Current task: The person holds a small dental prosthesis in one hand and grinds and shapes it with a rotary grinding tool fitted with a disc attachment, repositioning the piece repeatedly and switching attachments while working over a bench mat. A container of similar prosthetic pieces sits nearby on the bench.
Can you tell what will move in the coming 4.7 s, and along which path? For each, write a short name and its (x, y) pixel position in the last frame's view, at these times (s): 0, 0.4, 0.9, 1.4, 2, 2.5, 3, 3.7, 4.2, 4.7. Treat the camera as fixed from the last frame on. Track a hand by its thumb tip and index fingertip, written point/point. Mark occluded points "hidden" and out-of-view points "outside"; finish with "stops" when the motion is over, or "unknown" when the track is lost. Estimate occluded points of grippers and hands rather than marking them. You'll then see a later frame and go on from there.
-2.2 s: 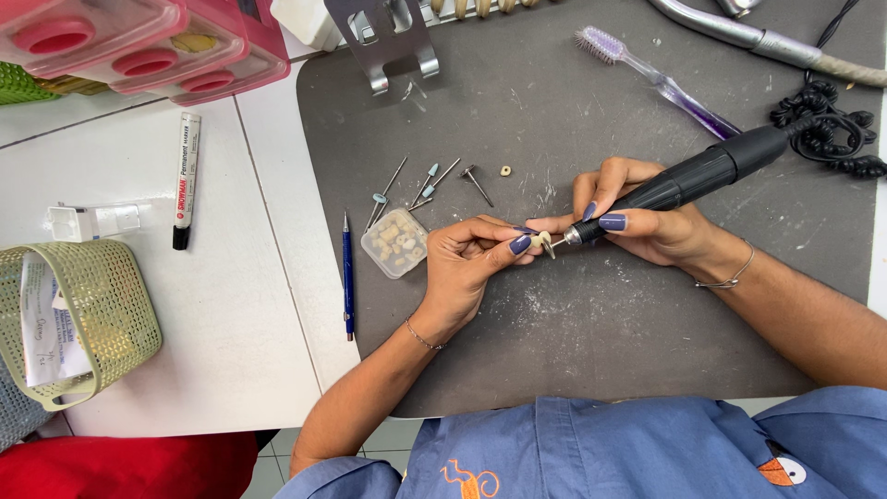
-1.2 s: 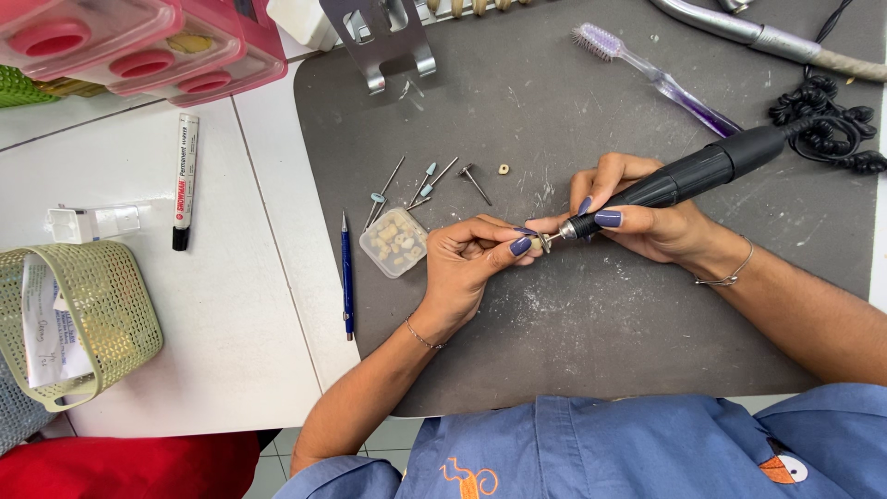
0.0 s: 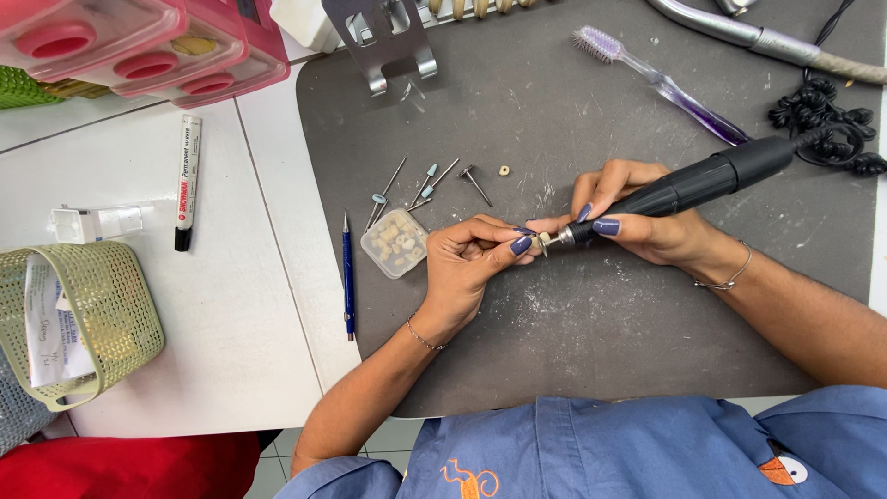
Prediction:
black rotary grinding handpiece: (679, 191) (677, 195) (677, 191) (694, 170) (682, 176) (673, 190) (675, 190) (674, 189) (679, 184) (681, 184)
right hand: (608, 225)/(600, 217) (607, 230)/(597, 222) (600, 227)/(595, 218) (626, 190)/(619, 190) (614, 211)/(603, 212) (606, 229)/(592, 220) (606, 228)/(592, 219) (602, 220)/(591, 213) (609, 215)/(599, 210) (605, 215)/(596, 208)

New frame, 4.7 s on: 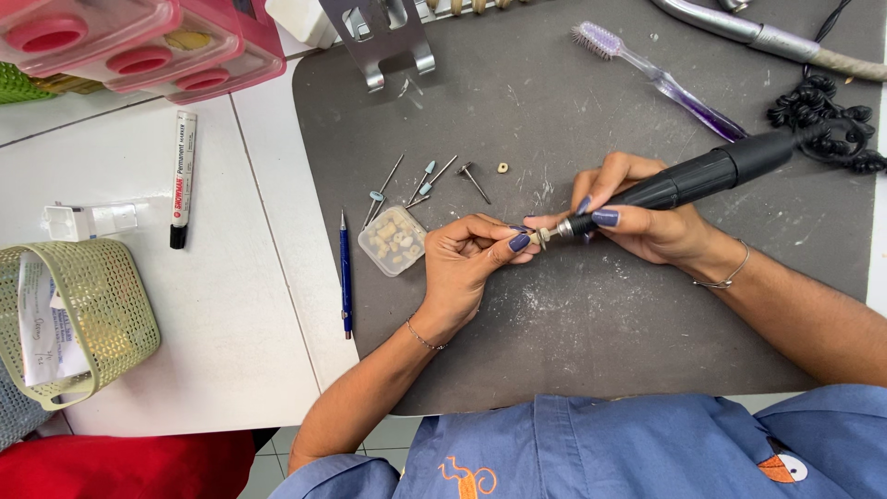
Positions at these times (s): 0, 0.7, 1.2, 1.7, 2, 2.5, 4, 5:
black rotary grinding handpiece: (679, 182) (677, 183) (691, 169) (691, 167) (692, 169) (693, 167) (671, 193) (672, 186)
small ivory dental prosthesis: (536, 237) (536, 238) (529, 236) (512, 240) (518, 224) (518, 245) (542, 259) (541, 258)
left hand: (514, 240)/(513, 234) (513, 240)/(513, 233) (506, 236)/(512, 228) (500, 228)/(515, 219) (518, 250)/(519, 204) (508, 264)/(525, 220) (527, 261)/(499, 238) (526, 258)/(490, 237)
right hand: (604, 213)/(595, 205) (599, 211)/(591, 205) (623, 164)/(612, 154) (618, 161)/(608, 151) (618, 169)/(609, 161) (634, 193)/(619, 198) (612, 236)/(591, 229) (610, 232)/(594, 227)

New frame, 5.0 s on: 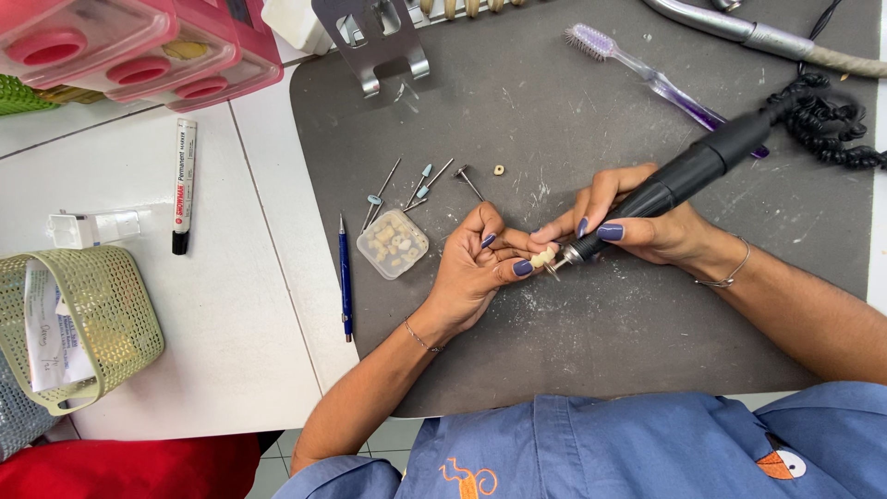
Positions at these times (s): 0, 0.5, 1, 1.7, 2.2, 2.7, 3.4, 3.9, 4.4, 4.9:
black rotary grinding handpiece: (671, 184) (666, 183) (691, 180) (681, 190) (682, 181) stops
small ivory dental prosthesis: (542, 258) (537, 274) (564, 240) (528, 230) (541, 250) (548, 250) (543, 245) stops
left hand: (526, 258)/(491, 237) (523, 252)/(490, 238) (554, 272)/(557, 231) (509, 238)/(509, 207) (518, 247)/(500, 231) (525, 248)/(502, 238) (521, 243)/(494, 239) (520, 243)/(488, 242) stops
right hand: (610, 230)/(594, 226) (609, 222)/(592, 215) (617, 168)/(617, 154) (610, 200)/(601, 189) (619, 217)/(606, 213) (613, 219)/(599, 216) (614, 217)/(599, 212) (606, 219)/(597, 214) (613, 220)/(598, 215) (609, 212)/(596, 206)

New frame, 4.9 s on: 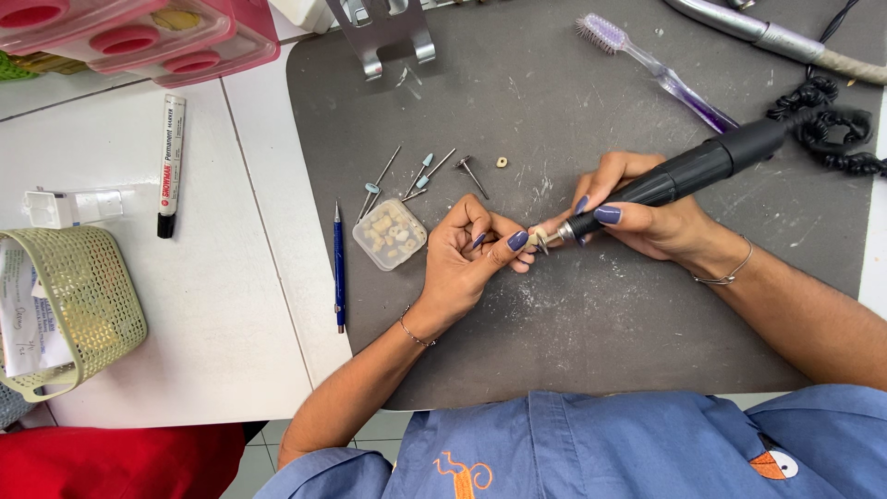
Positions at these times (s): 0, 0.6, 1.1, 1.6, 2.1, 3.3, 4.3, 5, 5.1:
small ivory dental prosthesis: (535, 237) (520, 218) (510, 217) (510, 230) (523, 240) (522, 230) (539, 244) stops
left hand: (513, 234)/(482, 236) (508, 229)/(518, 208) (510, 235)/(512, 206) (503, 241)/(510, 208) (505, 239)/(508, 213) (507, 240)/(491, 189) (526, 252)/(500, 212) stops
right hand: (605, 209)/(592, 203) (620, 178)/(604, 158) (608, 197)/(598, 182) (613, 197)/(603, 182) (631, 205)/(612, 202) (614, 215)/(597, 202) (605, 222)/(591, 212) stops

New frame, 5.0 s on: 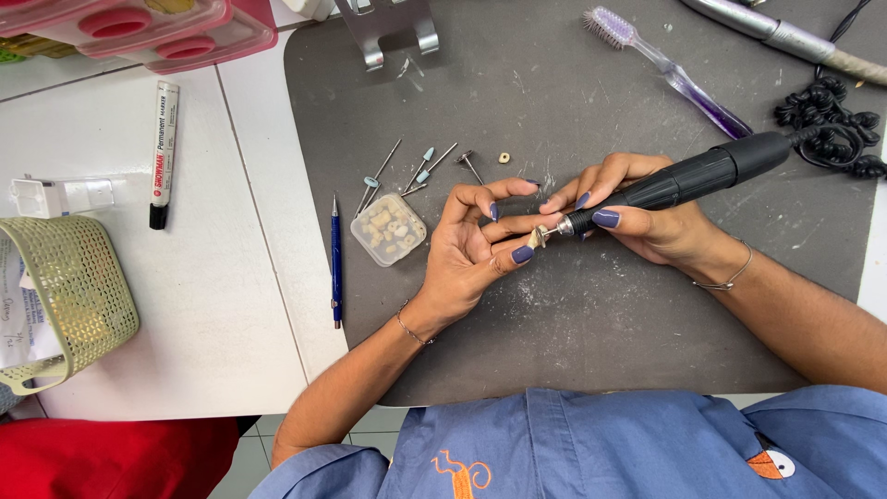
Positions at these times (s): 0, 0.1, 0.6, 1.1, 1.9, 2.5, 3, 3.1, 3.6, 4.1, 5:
black rotary grinding handpiece: (676, 184) (676, 185) (679, 184) (685, 187) (687, 185) (680, 188) (670, 185) (670, 185) (674, 185) (676, 267) (672, 265)
right hand: (603, 216)/(590, 207) (604, 215)/(592, 206) (604, 215)/(595, 206) (616, 219)/(602, 208) (613, 217)/(601, 208) (604, 221)/(594, 209) (603, 221)/(588, 210) (603, 221)/(588, 210) (605, 218)/(593, 207) (591, 270)/(595, 242) (581, 264)/(585, 240)

